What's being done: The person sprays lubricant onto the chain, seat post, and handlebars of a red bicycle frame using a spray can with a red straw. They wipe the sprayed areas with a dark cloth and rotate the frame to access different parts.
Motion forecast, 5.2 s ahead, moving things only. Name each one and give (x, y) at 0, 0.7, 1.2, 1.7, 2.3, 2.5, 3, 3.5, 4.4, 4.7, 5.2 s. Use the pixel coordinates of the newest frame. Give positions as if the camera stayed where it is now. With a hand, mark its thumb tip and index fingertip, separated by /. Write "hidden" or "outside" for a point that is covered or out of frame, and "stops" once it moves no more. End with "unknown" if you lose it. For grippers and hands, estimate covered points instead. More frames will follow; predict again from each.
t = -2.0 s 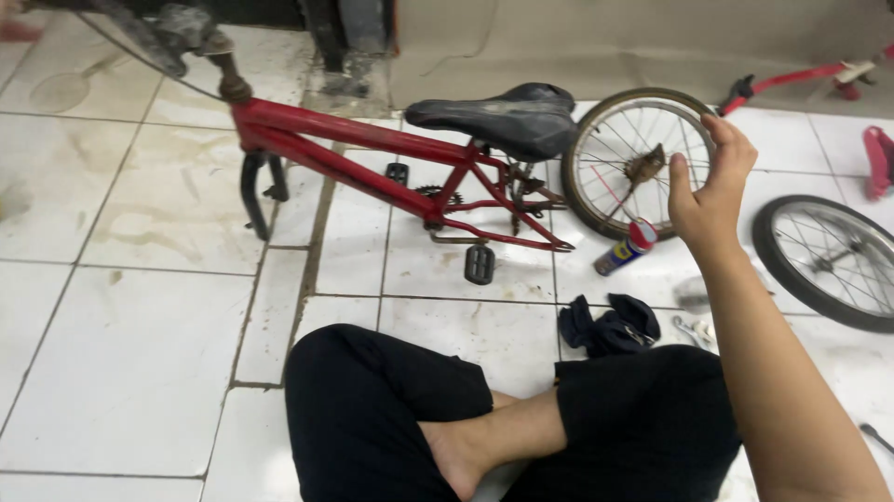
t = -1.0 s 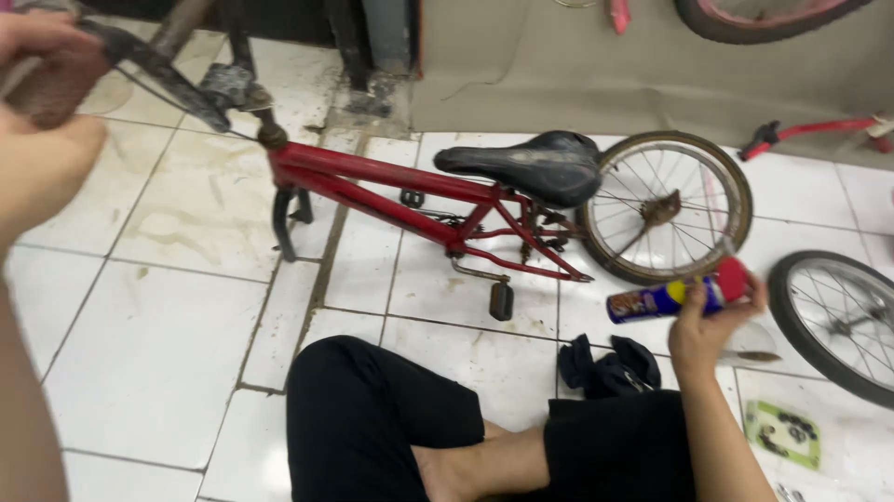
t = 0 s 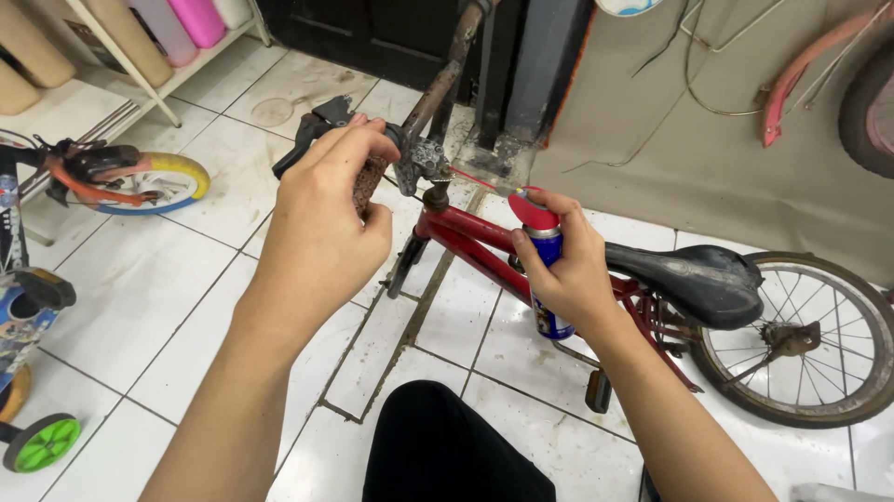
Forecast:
blue spray can with red cap and straw: (546, 265) (546, 268) (546, 270) (553, 266) (685, 426) (766, 486) (771, 484) (751, 475) (757, 470) (753, 458) (750, 456)
red bicycle frame with black saddle: (506, 257) (504, 255) (505, 255) (505, 256) (518, 271) (520, 273) stops
left hand: (360, 211)/(397, 164) (364, 201)/(399, 156) (363, 194)/(397, 153) (363, 197)/(394, 157) (365, 200)/(394, 164) (365, 190)/(396, 155) (361, 187)/(397, 154) (363, 186)/(397, 156) (368, 184)/(399, 157) (366, 187)/(398, 158) (357, 186)/(387, 147)
right hand: (520, 234)/(533, 199) (520, 240)/(535, 209) (523, 242)/(537, 209) (534, 231)/(551, 198) (700, 411)/(761, 379) (792, 462)/(853, 443) (766, 457)/(806, 462) (745, 461)/(778, 458) (760, 450)/(798, 428) (744, 452)/(788, 432) (720, 432)/(776, 414)

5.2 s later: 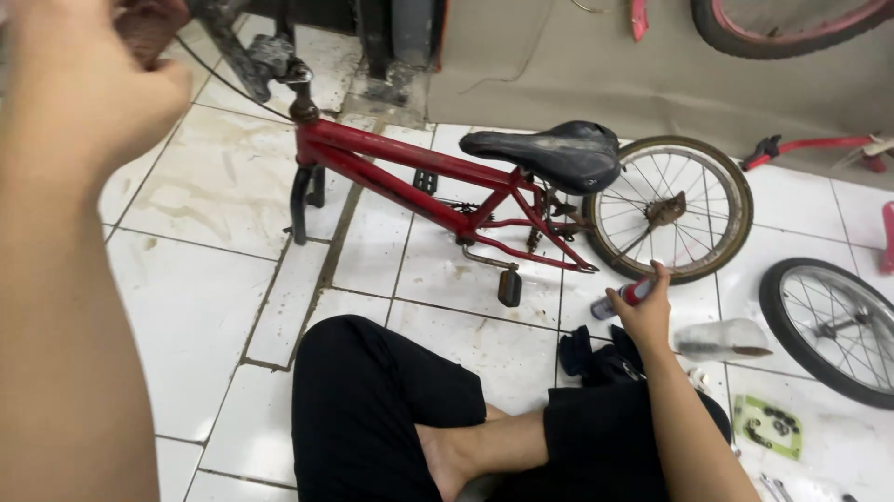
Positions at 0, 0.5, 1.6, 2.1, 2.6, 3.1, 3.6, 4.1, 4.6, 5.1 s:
blue spray can with red cap and straw: (624, 297) (620, 298) (591, 306) stops
red bicycle frame with black saddle: (416, 179) (408, 176) (386, 173) (368, 180) (389, 168) (390, 169) (392, 166) (384, 183) (382, 184) (376, 165)
left hand: (161, 67)/(182, 14) (157, 56)/(173, 16) (159, 60)/(186, 15) (161, 67)/(185, 28) (162, 58)/(183, 15) (158, 59)/(184, 18) (168, 24)/(173, 1) (165, 148)/(185, 124) (173, 257)/(199, 251) (178, 191)/(193, 188)
right hand: (609, 291)/(651, 265) (623, 298)/(660, 270) (634, 314)/(696, 280) (542, 180)/(560, 123) (528, 168)/(541, 127) (529, 162)/(541, 126) (529, 181)/(540, 129) (539, 203)/(547, 145) (527, 219)/(546, 167) (518, 188)/(535, 136)

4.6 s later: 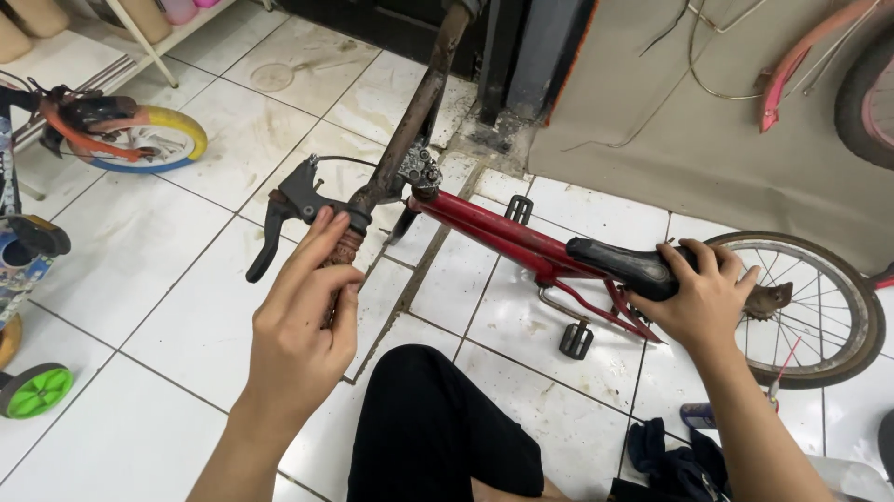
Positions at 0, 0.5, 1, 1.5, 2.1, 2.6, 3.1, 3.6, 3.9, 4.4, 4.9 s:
red bicycle frame with black saddle: (508, 238) (504, 219) (508, 228) (508, 239) (497, 259) (496, 284) (488, 290) (501, 292) (507, 273) (524, 214) (535, 176)
left hand: (341, 280)/(363, 280) (357, 221)/(370, 221) (352, 267)/(367, 264) (338, 336)/(304, 310) (332, 437)/(300, 421) (328, 488)/(273, 483) (272, 431)/(213, 401) (356, 254)/(359, 306) (355, 232)/(337, 289) (379, 147)/(363, 187) (409, 90)/(406, 122)
right hand: (629, 297)/(661, 249) (624, 262)/(654, 216) (621, 274)/(655, 221) (615, 294)/(650, 245) (622, 320)/(700, 276) (706, 339)/(680, 361) (696, 350)/(673, 374) (691, 343)/(675, 361) (686, 336)/(669, 362) (669, 279)/(652, 304) (669, 239)/(655, 244)

